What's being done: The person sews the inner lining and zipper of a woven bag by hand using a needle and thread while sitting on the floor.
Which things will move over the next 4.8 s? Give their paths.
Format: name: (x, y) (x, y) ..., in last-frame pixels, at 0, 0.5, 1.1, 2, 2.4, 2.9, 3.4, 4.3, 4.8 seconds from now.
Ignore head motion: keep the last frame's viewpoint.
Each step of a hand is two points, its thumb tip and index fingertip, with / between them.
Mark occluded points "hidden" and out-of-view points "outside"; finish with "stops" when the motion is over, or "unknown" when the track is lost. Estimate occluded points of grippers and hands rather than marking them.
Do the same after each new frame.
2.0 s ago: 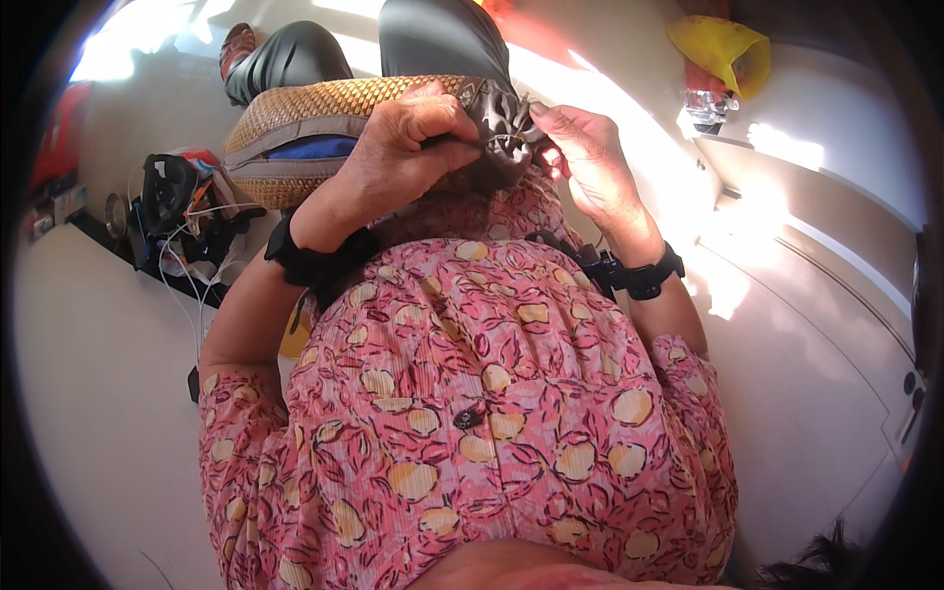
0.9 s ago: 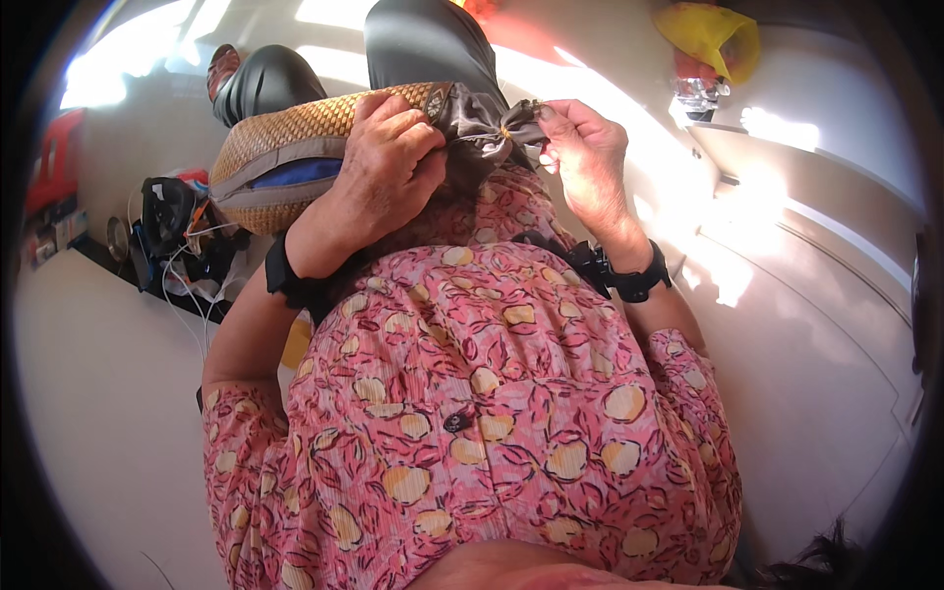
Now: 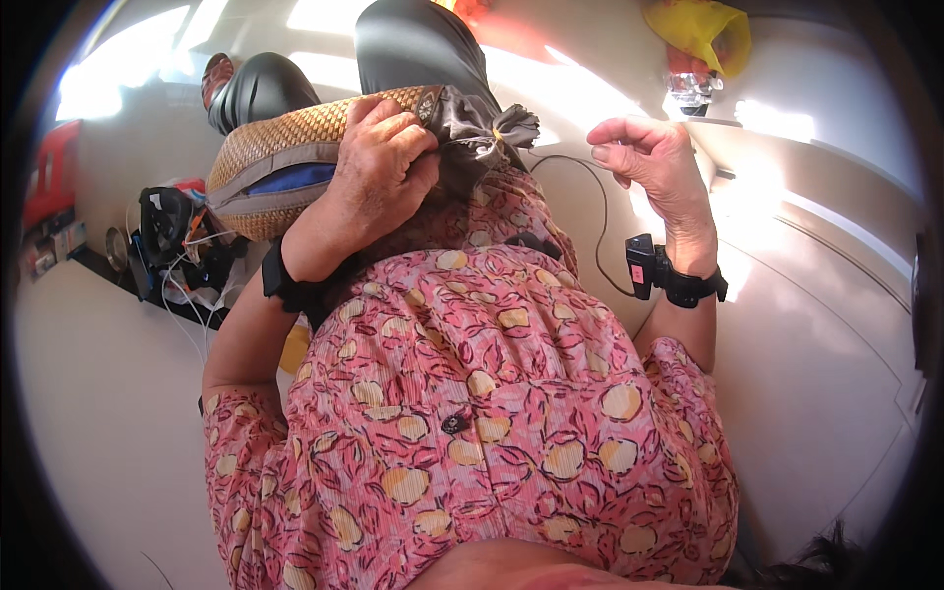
woven straw bag with gray fabric ends and zipper: (351, 155) (346, 154) (341, 126) (326, 179) (319, 185) (314, 173) (304, 176) (296, 210) (296, 210)
black-handled scissors: hidden hidden hidden hidden hidden hidden hidden (473, 75) (611, 153)
left hand: (429, 156)/(429, 148) (421, 152)/(419, 146) (403, 99)/(403, 98) (422, 187)/(422, 177) (438, 194)/(435, 197) (433, 167)/(423, 180) (441, 173)/(426, 180) (538, 101)/(558, 53) (652, 212)/(618, 181)
right hand: (595, 152)/(587, 146) (529, 217)/(481, 194) (450, 219)/(471, 210) (534, 76)/(528, 82) (534, 78)/(527, 81) unknown

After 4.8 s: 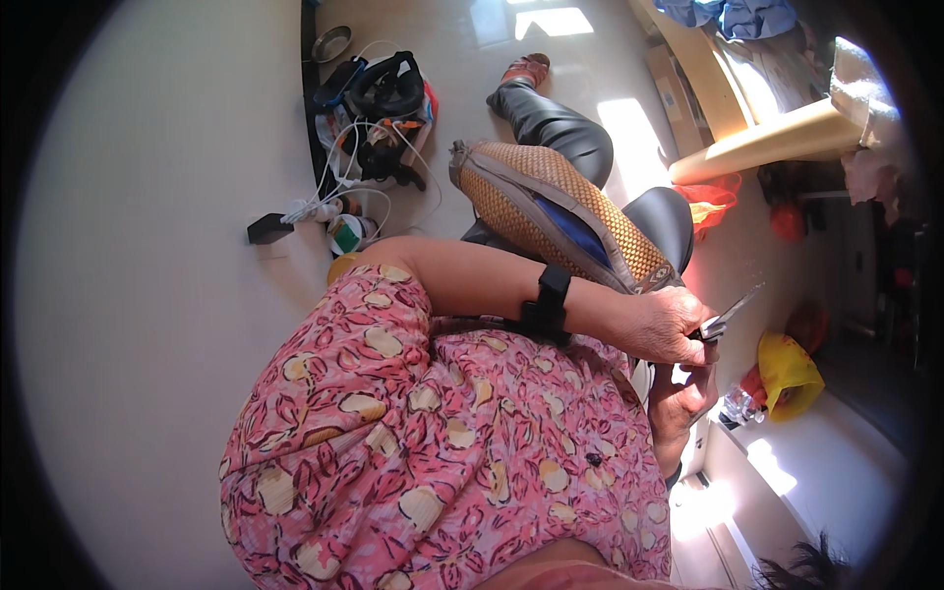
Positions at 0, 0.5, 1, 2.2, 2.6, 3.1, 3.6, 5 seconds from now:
woven straw bag with gray fabric ends and zipper: (561, 221) (564, 224) (574, 227) (604, 256) (604, 252) (608, 254) stops
black-handled scissors: (711, 327) (705, 401) (690, 389) (622, 399) (623, 388) (609, 392) (565, 332) (582, 330)
left hand: (703, 359)/(692, 343) (657, 334)/(645, 325) (638, 289)/(640, 286) (654, 318)/(667, 318) (655, 315)/(668, 312) (666, 315)/(679, 314) (663, 303)/(677, 298) (672, 318)/(678, 321)
right hand: (671, 346)/(699, 327) (656, 407)/(674, 400) (649, 412)/(661, 392) (601, 432)/(615, 426) (601, 420)/(618, 415) (602, 426)/(620, 420) (608, 378)/(616, 363) (695, 342)/(688, 337)

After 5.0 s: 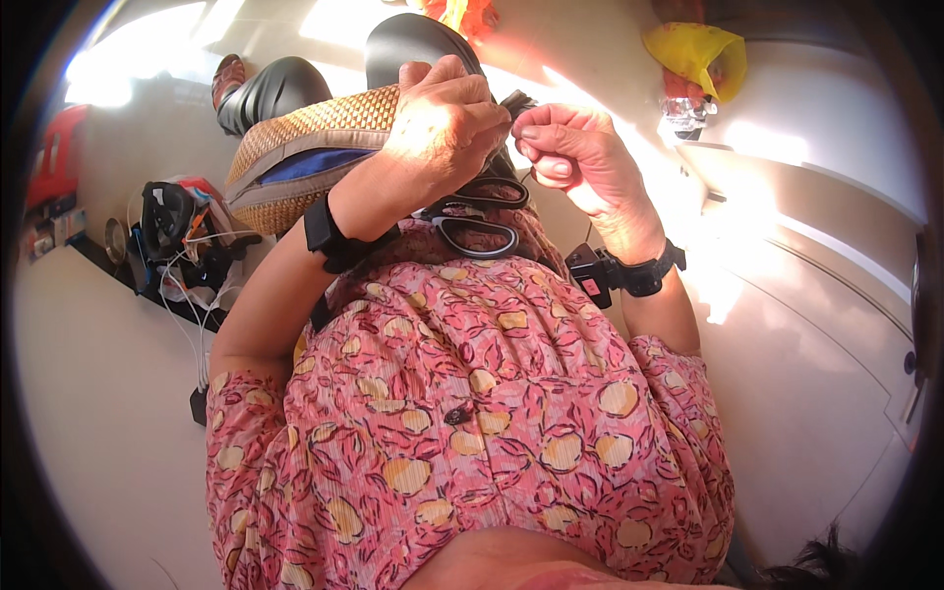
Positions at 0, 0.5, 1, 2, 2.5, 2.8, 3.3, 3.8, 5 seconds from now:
left hand: (493, 127)/(499, 126) (480, 112)/(475, 110) (477, 116)/(473, 109) (480, 131)/(482, 121) (469, 159)/(461, 154) (503, 136)/(501, 139) (497, 138)/(501, 146) (492, 106)/(491, 121) (512, 126)/(495, 146)
right hand: (533, 130)/(522, 131) (517, 132)/(511, 138) (564, 357)/(529, 347) (520, 102)/(533, 137) (525, 139)/(526, 136) (522, 137)/(518, 125) (503, 147)/(494, 135) (507, 123)/(500, 122) (513, 157)/(512, 145)

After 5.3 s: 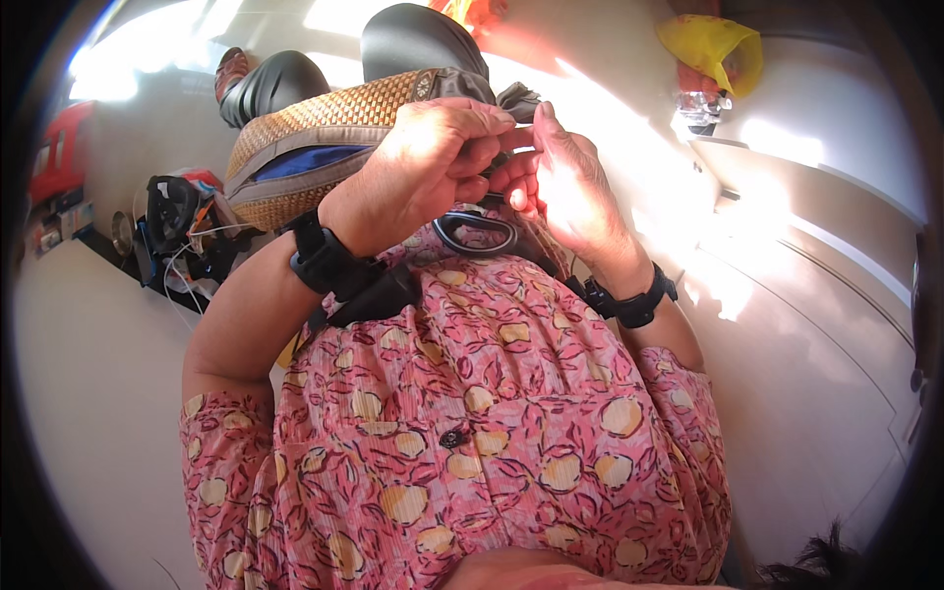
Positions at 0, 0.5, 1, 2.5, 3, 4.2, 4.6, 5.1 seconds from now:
left hand: (503, 109)/(504, 129) (507, 103)/(514, 126) (501, 114)/(505, 128) (485, 105)/(488, 106) (475, 93)/(477, 98) (470, 105)/(474, 114) (471, 99)/(475, 104) (476, 104)/(475, 101)
right hand: (547, 99)/(496, 141) (555, 93)/(498, 137) (529, 117)/(530, 142) (492, 133)/(478, 132) (496, 117)/(486, 113) (500, 121)/(491, 112) (511, 107)/(501, 99) (504, 102)/(487, 88)

